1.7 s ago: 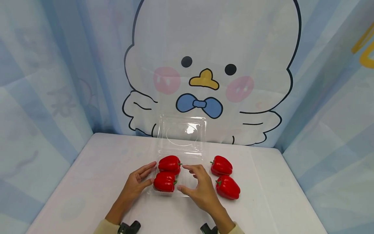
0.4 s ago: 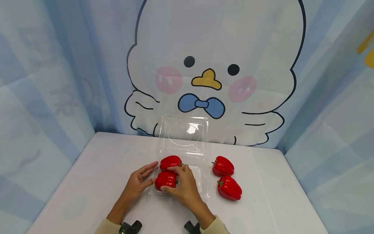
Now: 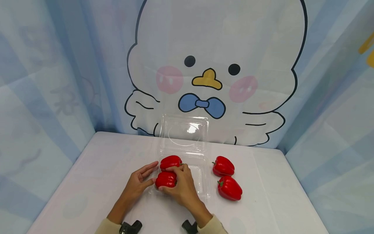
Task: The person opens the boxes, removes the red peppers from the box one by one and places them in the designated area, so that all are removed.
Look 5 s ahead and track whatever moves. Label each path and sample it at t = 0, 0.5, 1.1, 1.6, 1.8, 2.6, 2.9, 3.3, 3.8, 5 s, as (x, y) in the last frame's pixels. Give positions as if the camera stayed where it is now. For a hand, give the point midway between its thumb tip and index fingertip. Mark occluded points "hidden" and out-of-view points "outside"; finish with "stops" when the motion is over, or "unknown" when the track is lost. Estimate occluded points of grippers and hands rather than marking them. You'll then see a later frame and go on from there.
red bell pepper: (167, 181) (167, 181) (168, 180) (168, 180) (170, 178) (180, 172) (188, 168) (195, 165) (205, 162) (234, 162)
right hand: (164, 177) (165, 178) (166, 178) (167, 176) (169, 175) (178, 170) (186, 167) (194, 164) (205, 160) (235, 159)

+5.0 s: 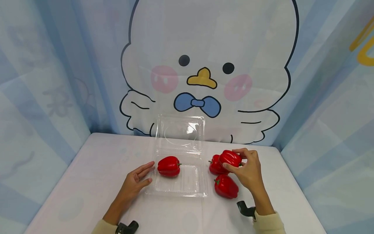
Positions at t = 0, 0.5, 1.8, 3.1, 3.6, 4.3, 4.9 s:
red bell pepper: (230, 160) (239, 163) (249, 165) stops
right hand: (231, 157) (239, 159) (249, 162) (245, 152) (229, 152) (207, 155) (185, 160)

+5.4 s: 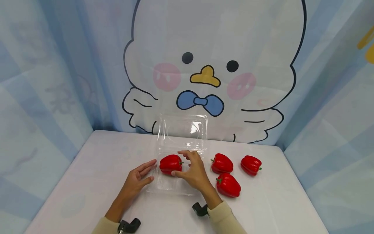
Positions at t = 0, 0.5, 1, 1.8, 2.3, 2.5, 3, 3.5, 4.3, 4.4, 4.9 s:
red bell pepper: (171, 165) (171, 165) (171, 164) (175, 162) (181, 160) (183, 160) (194, 160) (204, 161) (221, 163) (224, 163) (235, 167)
right hand: (177, 161) (173, 161) (172, 162) (177, 159) (183, 158) (186, 158) (197, 158) (206, 160) (225, 161) (227, 162) (238, 165)

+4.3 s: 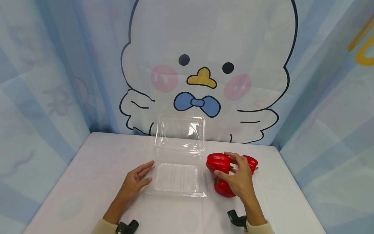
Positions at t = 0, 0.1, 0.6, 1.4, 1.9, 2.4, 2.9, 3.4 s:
red bell pepper: (219, 163) (221, 163) (232, 167) (246, 174) (252, 179) (254, 182) (255, 186) (254, 186)
right hand: (222, 161) (224, 161) (235, 164) (249, 172) (255, 176) (257, 179) stops

